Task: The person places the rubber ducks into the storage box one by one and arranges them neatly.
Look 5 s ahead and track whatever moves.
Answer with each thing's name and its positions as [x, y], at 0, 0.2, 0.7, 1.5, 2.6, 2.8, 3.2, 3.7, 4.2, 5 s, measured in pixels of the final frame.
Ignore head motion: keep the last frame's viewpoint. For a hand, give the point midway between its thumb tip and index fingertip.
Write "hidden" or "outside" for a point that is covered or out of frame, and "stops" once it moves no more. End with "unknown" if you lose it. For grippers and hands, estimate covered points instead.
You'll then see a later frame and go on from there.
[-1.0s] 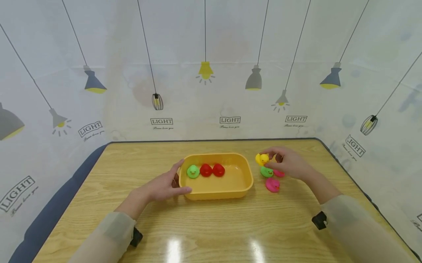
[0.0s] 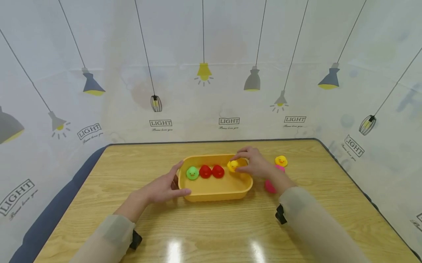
right hand: [232, 164] [232, 165] [233, 167] [232, 169] [230, 168] [230, 168] [229, 165] [242, 159] [269, 170] [274, 183]

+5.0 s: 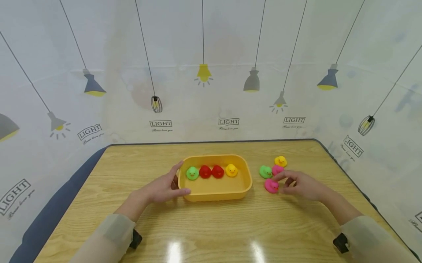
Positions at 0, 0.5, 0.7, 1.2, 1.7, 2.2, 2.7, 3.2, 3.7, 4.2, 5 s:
pink rubber duck: [272, 186] [271, 187] [271, 187] [271, 188] [269, 182] [258, 179] [237, 178] [216, 179] [200, 183] [197, 186] [193, 187]
right hand: [273, 183] [271, 185] [270, 186] [269, 187] [267, 180] [256, 178] [236, 176] [216, 178] [200, 179] [197, 182] [195, 183]

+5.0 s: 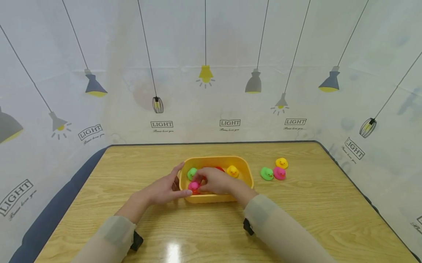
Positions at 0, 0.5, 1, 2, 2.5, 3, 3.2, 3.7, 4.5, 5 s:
right hand: [197, 184] [196, 184] [204, 181] [238, 174] [259, 171] [278, 167] [282, 164] [282, 158] stops

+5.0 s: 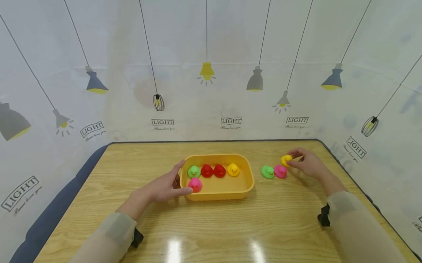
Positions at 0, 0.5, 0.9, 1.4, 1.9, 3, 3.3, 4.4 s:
yellow rubber duck: [287, 160] [280, 161] [267, 167] [249, 174] [231, 178] [208, 181] [209, 184] [208, 185]
right hand: [283, 157] [277, 159] [266, 165] [249, 172] [231, 176] [208, 177] [209, 180] [210, 180]

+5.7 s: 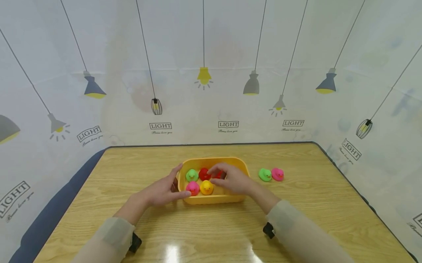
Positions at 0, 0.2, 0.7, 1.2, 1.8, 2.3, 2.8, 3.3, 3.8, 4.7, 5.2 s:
pink rubber duck: [278, 175] [278, 175] [278, 175] [278, 175] [278, 175] [278, 174] [278, 174] [279, 174] [283, 170] [258, 167] [242, 172]
right hand: [210, 176] [217, 174] [245, 172] [269, 174] [280, 172] [277, 171] [275, 172] [277, 173] [280, 167] [257, 167] [242, 171]

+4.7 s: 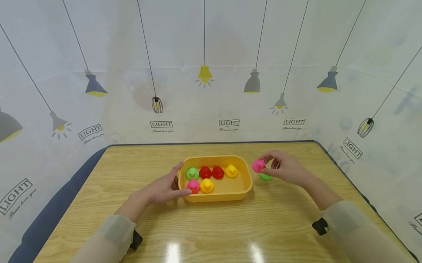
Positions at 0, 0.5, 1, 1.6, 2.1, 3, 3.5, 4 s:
pink rubber duck: [258, 166] [243, 171] [231, 177] [221, 180] [221, 184] stops
right hand: [258, 166] [243, 170] [231, 175] [222, 177] [221, 181] stops

